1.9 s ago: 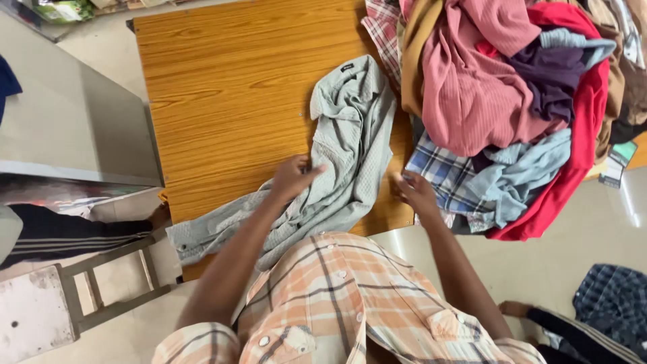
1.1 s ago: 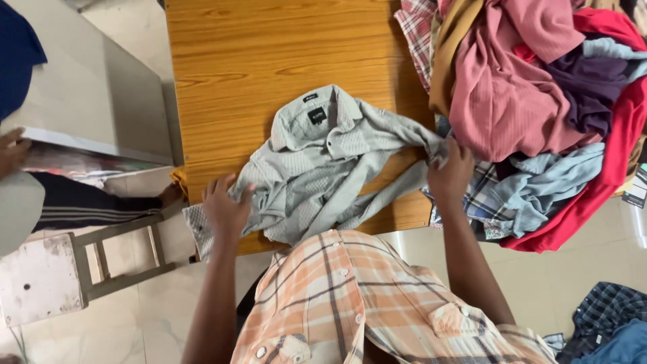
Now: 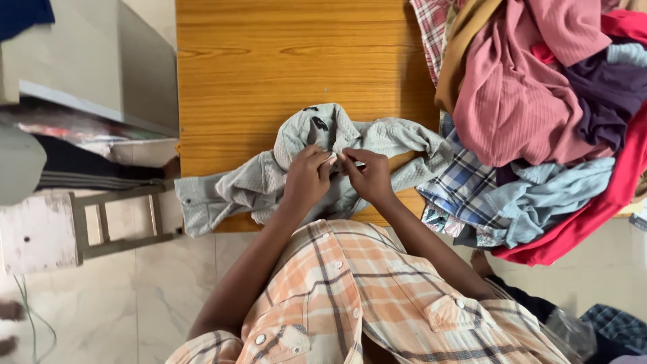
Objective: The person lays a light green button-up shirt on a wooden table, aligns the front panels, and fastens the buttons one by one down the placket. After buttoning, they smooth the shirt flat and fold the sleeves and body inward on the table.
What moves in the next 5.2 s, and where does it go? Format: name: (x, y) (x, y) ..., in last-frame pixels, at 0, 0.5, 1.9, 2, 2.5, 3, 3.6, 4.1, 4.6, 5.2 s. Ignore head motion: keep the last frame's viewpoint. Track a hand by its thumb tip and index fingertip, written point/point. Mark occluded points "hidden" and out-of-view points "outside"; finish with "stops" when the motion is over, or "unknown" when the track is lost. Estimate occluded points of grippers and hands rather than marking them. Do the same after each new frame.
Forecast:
left hand: (330, 161)/(331, 156) (325, 164)/(327, 151) (300, 146)/(306, 142) (288, 145)/(293, 143) (319, 162)/(324, 163) (310, 159)/(313, 157) (334, 169)/(334, 155) (326, 159)/(327, 155) stops
right hand: (341, 156)/(340, 152) (335, 166)/(336, 153) (383, 140)/(379, 139) (394, 130)/(390, 136) (340, 153)/(355, 151) (347, 154)/(348, 150) (351, 160)/(342, 162) (344, 163)/(339, 165) (338, 166)/(337, 167) (342, 169)/(338, 172)

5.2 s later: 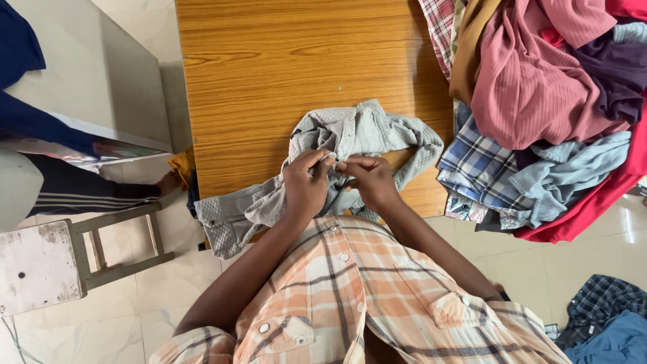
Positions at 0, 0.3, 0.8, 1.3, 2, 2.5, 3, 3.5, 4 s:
left hand: (332, 159)/(329, 151) (331, 165)/(332, 160) (311, 151)/(314, 151) (314, 157)/(311, 153) (322, 169)/(321, 165) (313, 153)/(310, 152) (336, 167)/(333, 162) (333, 163)/(327, 159) (327, 170)/(331, 164)
right hand: (346, 165)/(342, 168) (350, 167)/(348, 170) (356, 156)/(354, 160) (342, 166)/(347, 169) (347, 165)/(352, 166) (348, 171)/(354, 171) (344, 179)/(348, 169) (344, 174)/(341, 176) (343, 173)/(339, 176)

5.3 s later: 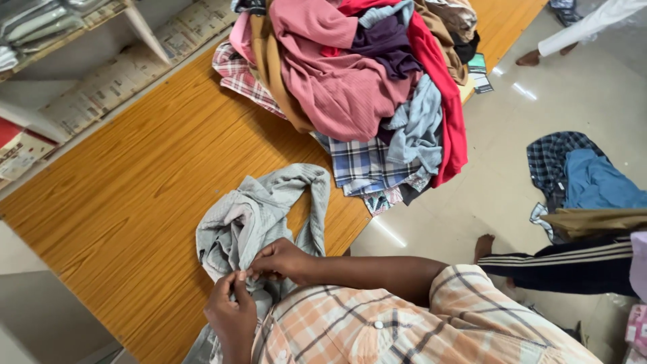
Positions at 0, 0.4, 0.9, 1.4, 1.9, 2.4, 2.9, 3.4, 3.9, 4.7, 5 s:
light green button-up shirt: (246, 238) (244, 237) (248, 235) (251, 237) (237, 248) (236, 242) (232, 248) (214, 266) (237, 258) (249, 237) (255, 246)
left hand: (242, 273)/(240, 270) (245, 278)/(242, 273) (237, 278)/(241, 280) (254, 271)/(243, 263) (227, 265)/(227, 263) (220, 260)/(217, 258) (182, 258)/(182, 262) (150, 276)/(152, 274) (182, 246)/(181, 247) (198, 243)/(194, 245) (234, 263)/(213, 264)
right hand: (252, 268)/(252, 273) (252, 271)/(252, 273) (243, 272)/(258, 276) (273, 214)/(274, 222) (262, 244)/(266, 240) (249, 247)/(256, 247) (318, 205)/(316, 200) (311, 201)/(308, 197) (375, 188)/(382, 191) (379, 242)/(377, 242) (341, 236)/(338, 237)

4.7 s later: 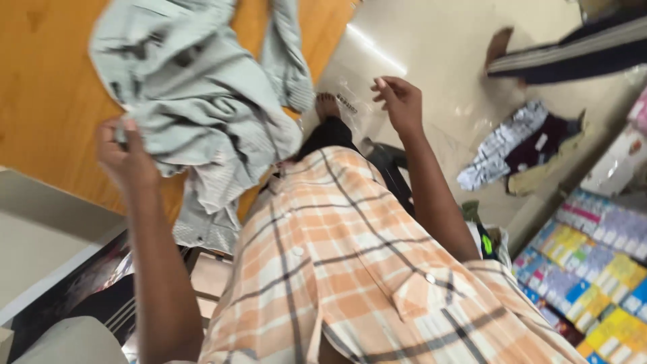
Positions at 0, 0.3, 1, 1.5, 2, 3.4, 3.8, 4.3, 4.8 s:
light green button-up shirt: (202, 101) (212, 115) (174, 154) (171, 161) (193, 137) (178, 153) (172, 153) (176, 139) (180, 138)
left hand: (132, 122)/(130, 125) (191, 141)/(165, 146) (205, 192)/(184, 180) (192, 186)/(178, 183) (192, 160)/(190, 155) (110, 223)/(107, 221) (127, 209)/(131, 206) (136, 199)/(137, 196) (150, 199)/(148, 197)
right hand: (377, 83)/(374, 83) (327, 83)/(322, 84) (195, 160)/(200, 151) (191, 175)/(190, 168) (211, 143)/(220, 146) (202, 72)/(209, 78) (186, 149)/(197, 136) (190, 147)/(183, 132) (193, 133)/(194, 125)

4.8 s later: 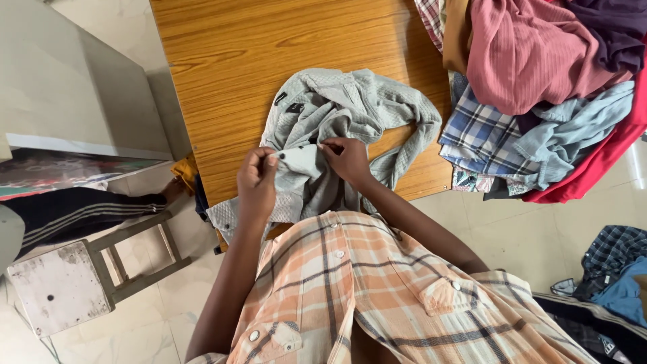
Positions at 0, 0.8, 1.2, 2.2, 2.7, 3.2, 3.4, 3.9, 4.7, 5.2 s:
left hand: (273, 157)/(273, 155) (244, 166)/(239, 163) (254, 167)/(251, 172) (312, 162)/(312, 160) (313, 166)/(315, 162) (310, 159)/(309, 157) (313, 156)/(307, 155) (315, 169)/(312, 158) (200, 214)/(200, 207) (253, 108)/(218, 92)
right hand: (321, 146)/(323, 143) (337, 165)/(338, 159) (337, 168)/(339, 158) (325, 169)/(323, 161) (327, 172)/(327, 160) (326, 164)/(324, 169) (328, 162)/(327, 169) (324, 162)/(321, 166) (448, 119)/(445, 121) (342, 61)/(348, 37)

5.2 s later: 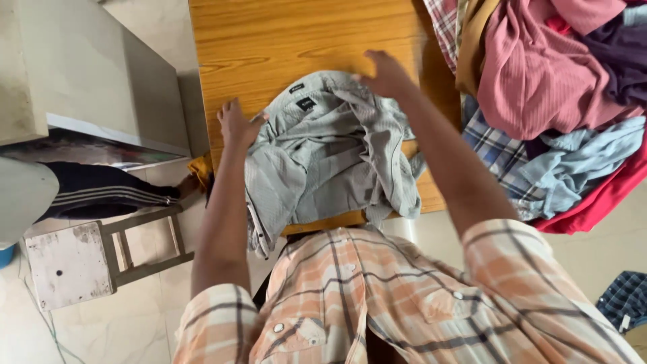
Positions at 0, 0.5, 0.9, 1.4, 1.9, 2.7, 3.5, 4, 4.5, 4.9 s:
light green button-up shirt: (329, 157) (320, 109) (304, 24) (306, 216) (352, 93) (314, 132) (299, 129) (311, 129) (310, 143) (308, 146)
left hand: (267, 115)/(235, 96) (216, 16)/outside (218, 10)/(210, 20) outside/(164, 338) unknown
right hand: (358, 78)/(366, 56) outside outside (474, 152)/(495, 123) outside (352, 65)/(360, 32) (350, 205)/(342, 189) (387, 194)/(381, 182) (412, 214)/(404, 200) (344, 129)/(354, 115)

